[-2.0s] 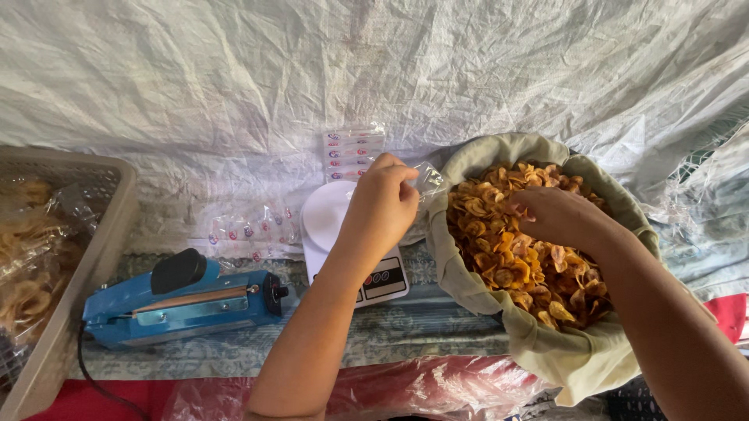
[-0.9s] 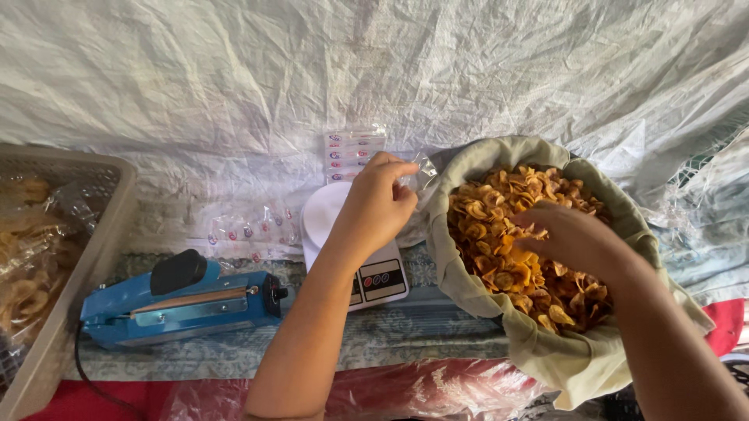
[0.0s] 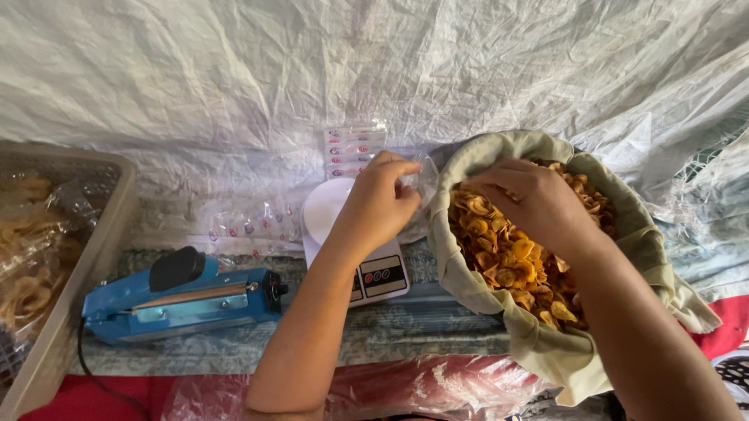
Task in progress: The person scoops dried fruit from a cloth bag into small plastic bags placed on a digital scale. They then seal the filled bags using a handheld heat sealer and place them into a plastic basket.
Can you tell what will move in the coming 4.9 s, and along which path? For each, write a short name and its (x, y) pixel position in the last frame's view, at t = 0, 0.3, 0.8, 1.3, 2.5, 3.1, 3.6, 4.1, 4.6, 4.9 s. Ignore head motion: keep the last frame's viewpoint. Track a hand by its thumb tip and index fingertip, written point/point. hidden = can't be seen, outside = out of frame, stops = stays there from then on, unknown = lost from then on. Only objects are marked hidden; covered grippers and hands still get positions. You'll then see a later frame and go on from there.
small clear plastic bag: (421, 185) (421, 185) (424, 189) (423, 208) (408, 192) (410, 187) (417, 207) (409, 190) (421, 199) (417, 198)
left hand: (411, 191)/(419, 169) (408, 192)/(416, 168) (413, 196)/(421, 173) (424, 201)/(429, 180) (396, 187)/(404, 171) (398, 190)/(404, 166) (413, 204)/(420, 180) (399, 188)/(399, 164) (411, 198)/(416, 175) (413, 200)/(415, 173)
right hand: (482, 196)/(472, 180) (523, 227)/(508, 212) (476, 209)/(473, 198) (443, 192)/(434, 176) (421, 193)/(398, 183) (474, 233)/(469, 225) (425, 202)/(423, 197) (473, 217)/(465, 197) (488, 211)/(484, 199) (477, 206)/(477, 198)

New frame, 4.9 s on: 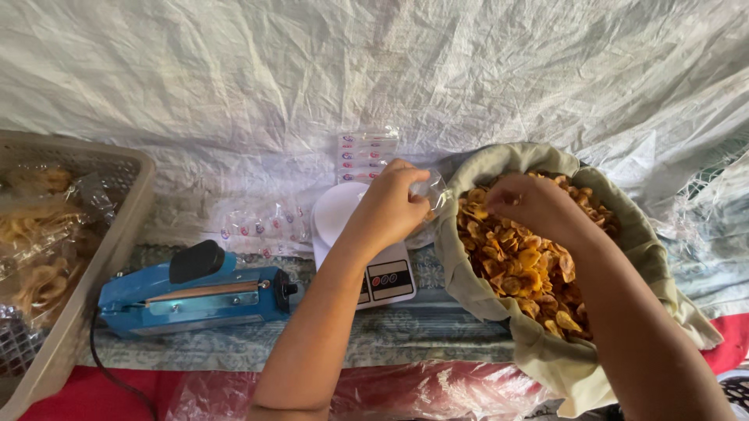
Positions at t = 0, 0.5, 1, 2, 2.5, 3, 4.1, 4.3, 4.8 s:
small clear plastic bag: (429, 200) (426, 199) (435, 200) (436, 207) (435, 219) (430, 198) (439, 210) stops
left hand: (425, 202)/(428, 175) (422, 195)/(424, 175) (427, 200)/(431, 176) (427, 202)/(435, 178) (430, 209)/(439, 186) (424, 196)/(426, 172) (434, 208)/(439, 183) (427, 205)/(439, 182) (428, 202)/(435, 175)
right hand: (487, 210)/(487, 203) (464, 176)/(451, 173) (505, 200)/(500, 192) (486, 199)/(487, 194) (453, 206)/(429, 201) (491, 222)/(485, 194) (477, 195)/(468, 186) (461, 188)/(448, 179) (529, 184)/(523, 178)

